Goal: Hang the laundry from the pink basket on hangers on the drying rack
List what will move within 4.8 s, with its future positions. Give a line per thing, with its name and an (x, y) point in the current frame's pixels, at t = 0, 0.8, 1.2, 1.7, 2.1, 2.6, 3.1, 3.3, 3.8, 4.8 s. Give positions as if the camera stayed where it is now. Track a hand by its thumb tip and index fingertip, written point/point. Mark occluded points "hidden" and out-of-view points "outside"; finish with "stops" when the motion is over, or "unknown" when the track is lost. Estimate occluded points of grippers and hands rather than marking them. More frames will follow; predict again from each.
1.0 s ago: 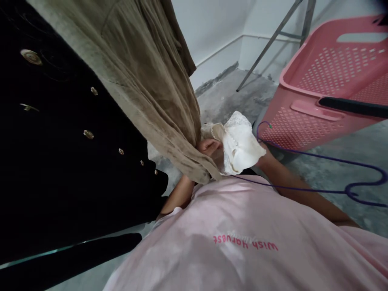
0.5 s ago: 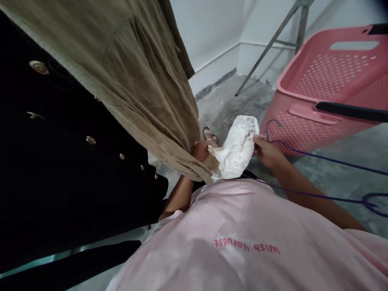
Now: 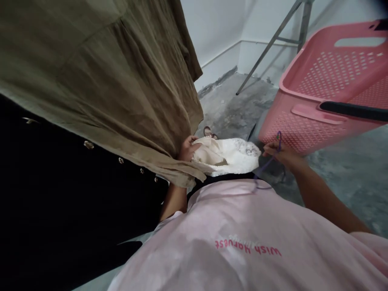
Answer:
white lace underwear: (227, 156) (224, 152) (223, 151) (230, 151) (246, 157) (249, 159) (243, 143) (246, 143) (248, 145) (248, 155)
purple wire hanger: (270, 162) (291, 93) (231, 141) (236, 145) (249, 140) (246, 147) (231, 129) (233, 130) (235, 133) (243, 142)
left hand: (205, 142)/(201, 140) (207, 140)/(203, 124) (194, 139)/(190, 124) (187, 139)/(188, 137) (219, 155)/(218, 139) (216, 154)/(221, 144) (188, 144)/(192, 139) (190, 145)/(195, 139) (193, 150)/(195, 137) (201, 156)/(205, 142)
right hand: (263, 149)/(266, 150) (330, 129)/(302, 143) (254, 140)/(248, 148) (252, 143)/(255, 149) (243, 144)/(243, 150) (247, 145)/(248, 149) (289, 123)/(283, 112) (296, 121)/(286, 118) (304, 120)/(302, 123) (313, 118)/(314, 108)

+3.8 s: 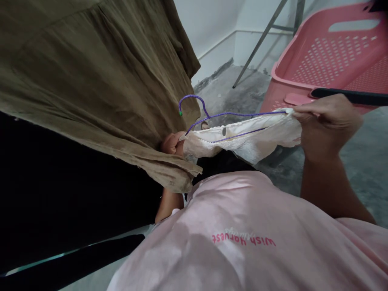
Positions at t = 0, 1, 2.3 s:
white lace underwear: (241, 137) (242, 147) (238, 141)
purple wire hanger: (228, 125) (237, 134) (233, 127)
left hand: (188, 145)/(189, 132) (196, 150)/(199, 136) (193, 140)/(199, 137)
right hand: (295, 109)/(294, 112) (305, 106)/(305, 96) (273, 121)/(273, 117)

